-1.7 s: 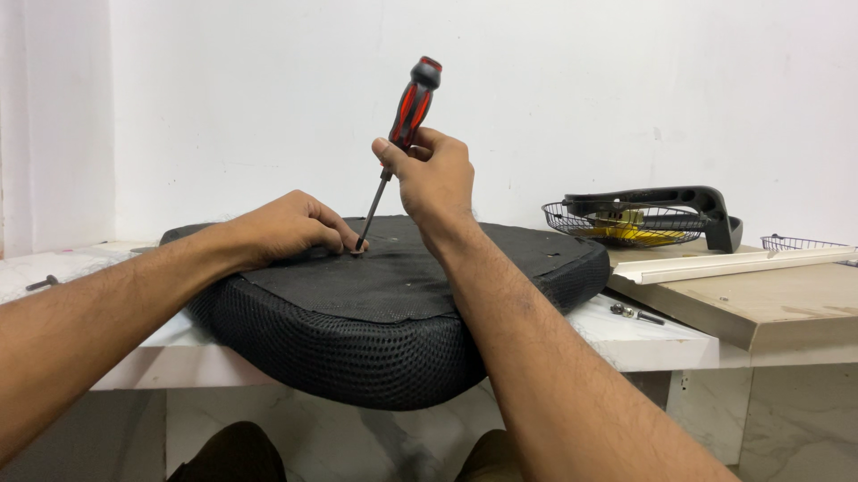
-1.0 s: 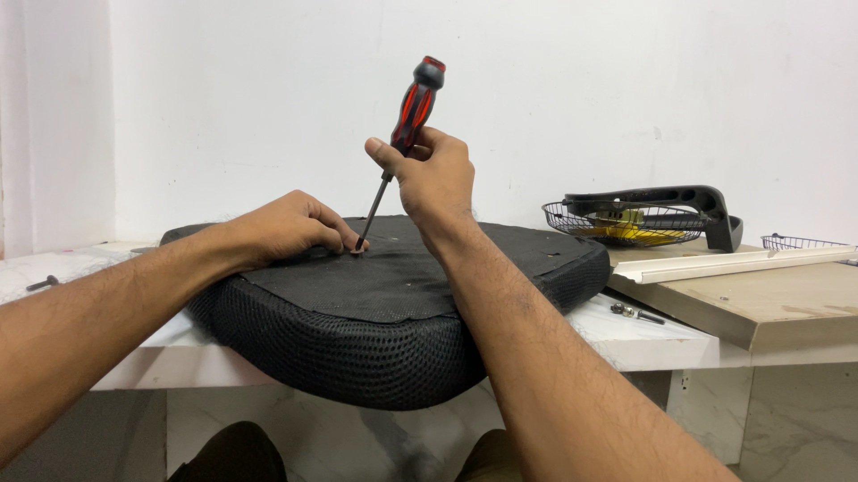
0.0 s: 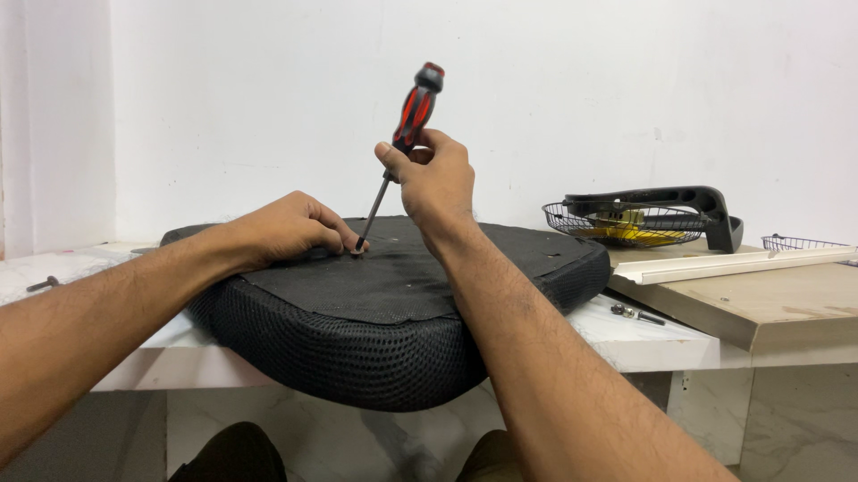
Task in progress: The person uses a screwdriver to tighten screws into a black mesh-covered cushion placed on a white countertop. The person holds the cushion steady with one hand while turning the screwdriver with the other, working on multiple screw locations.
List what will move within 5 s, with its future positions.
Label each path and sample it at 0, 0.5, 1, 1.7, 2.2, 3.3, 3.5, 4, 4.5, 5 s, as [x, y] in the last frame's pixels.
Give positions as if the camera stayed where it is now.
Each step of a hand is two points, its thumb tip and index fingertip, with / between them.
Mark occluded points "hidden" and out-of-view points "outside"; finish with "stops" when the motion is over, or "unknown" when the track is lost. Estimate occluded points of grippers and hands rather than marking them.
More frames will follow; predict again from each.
red and black screwdriver: [398, 154] [402, 154] [370, 148] [377, 152] [387, 153] [388, 149] [391, 150] [396, 155] stops
left hand: [334, 248]/[354, 248] [357, 240]/[370, 232] [365, 211]/[369, 210] [368, 216]/[372, 214] [366, 219]/[375, 225] [351, 241]/[354, 243] [348, 243]/[351, 246] [273, 180]/[312, 175] [331, 226]/[342, 221] [345, 251]/[358, 249]
right hand: [387, 154]/[404, 147] [388, 149]/[408, 137] [433, 99]/[430, 115] [387, 131]/[412, 137] [385, 135]/[388, 138] [374, 144]/[395, 137] [385, 146]/[396, 137] [382, 139]/[409, 139] [374, 142]/[389, 153] [389, 149]/[406, 138]

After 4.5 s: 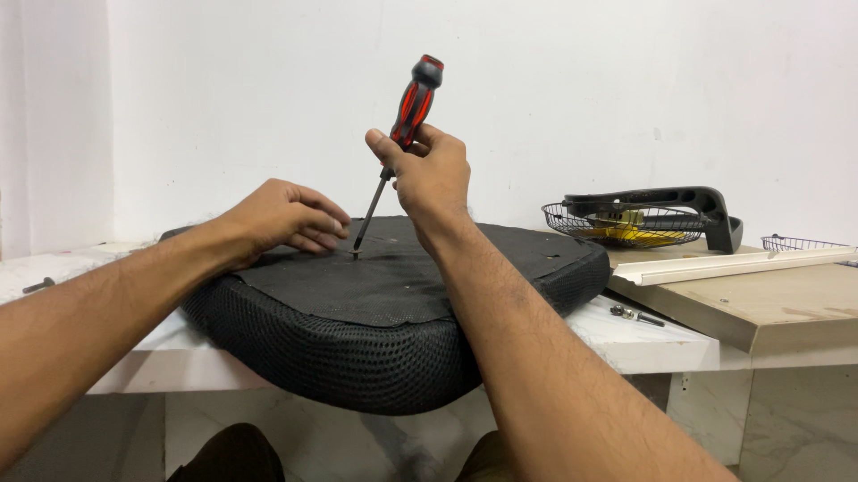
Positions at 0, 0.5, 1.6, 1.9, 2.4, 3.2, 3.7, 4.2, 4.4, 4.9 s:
left hand: [331, 225]/[342, 220] [346, 250]/[358, 248] [354, 251]/[354, 254] [355, 262]/[356, 253] stops
right hand: [375, 140]/[390, 151] [390, 148]/[407, 136] [395, 149]/[406, 147] [387, 147]/[396, 154] [391, 149]/[407, 146] [388, 149]/[399, 157] [389, 150]/[403, 150] [394, 152]/[404, 149] [394, 147]/[402, 143] [391, 153]/[411, 143]

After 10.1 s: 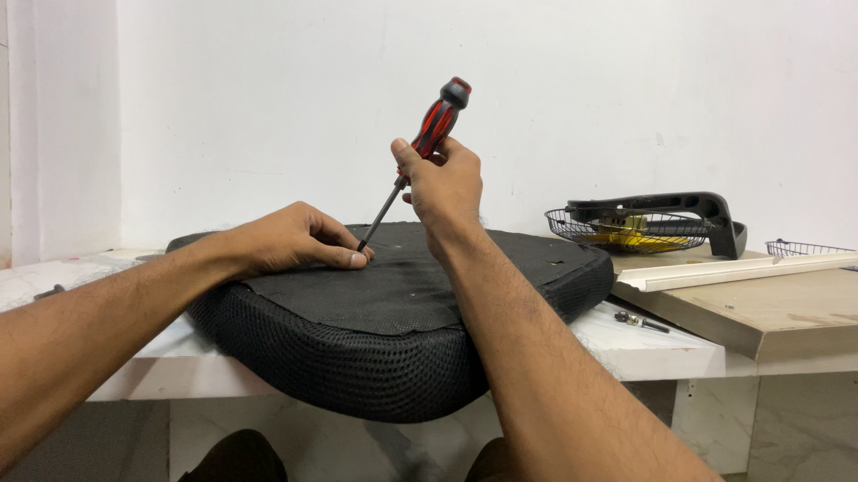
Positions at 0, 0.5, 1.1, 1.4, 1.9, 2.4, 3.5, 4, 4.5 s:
red and black screwdriver: [416, 158] [411, 159] [403, 155] [410, 158] [401, 154] [409, 158] [404, 154] [394, 163] [435, 143]
right hand: [401, 149]/[414, 155] [400, 152]/[416, 149] [394, 151]/[410, 142] [393, 153]/[409, 157] [392, 150]/[402, 147] [395, 152]/[408, 149] [393, 150]/[412, 138] [383, 155]/[393, 151] [416, 135]/[440, 123]

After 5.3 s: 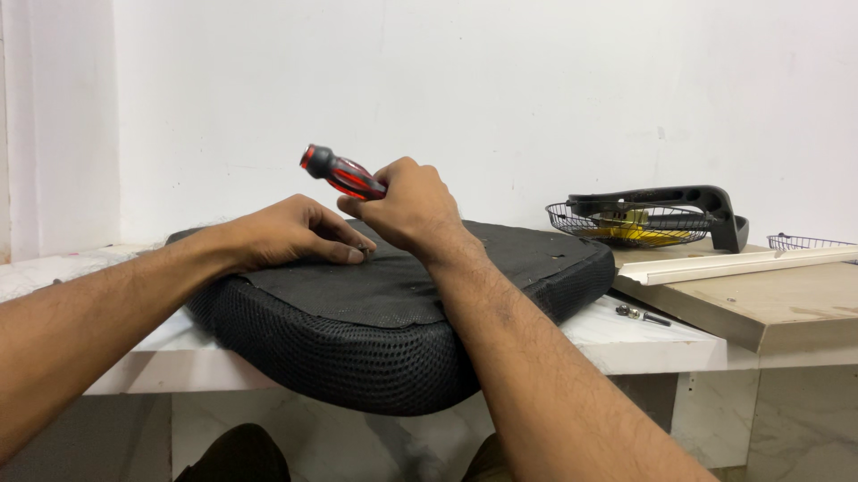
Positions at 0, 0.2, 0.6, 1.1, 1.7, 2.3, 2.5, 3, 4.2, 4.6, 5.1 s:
red and black screwdriver: [391, 199] [392, 209] [414, 131] [400, 136] [398, 140] [387, 140] [390, 142] [393, 142] [390, 142] [400, 143] [392, 140]
right hand: [349, 211]/[374, 202] [344, 216]/[377, 209] [389, 108]/[397, 111] [370, 115]/[398, 117] [367, 120]/[395, 124] [371, 132]/[389, 121] [384, 134]/[399, 119] [380, 137]/[395, 130] [390, 139]/[401, 122] [384, 135]/[399, 127] [382, 138]/[395, 135]

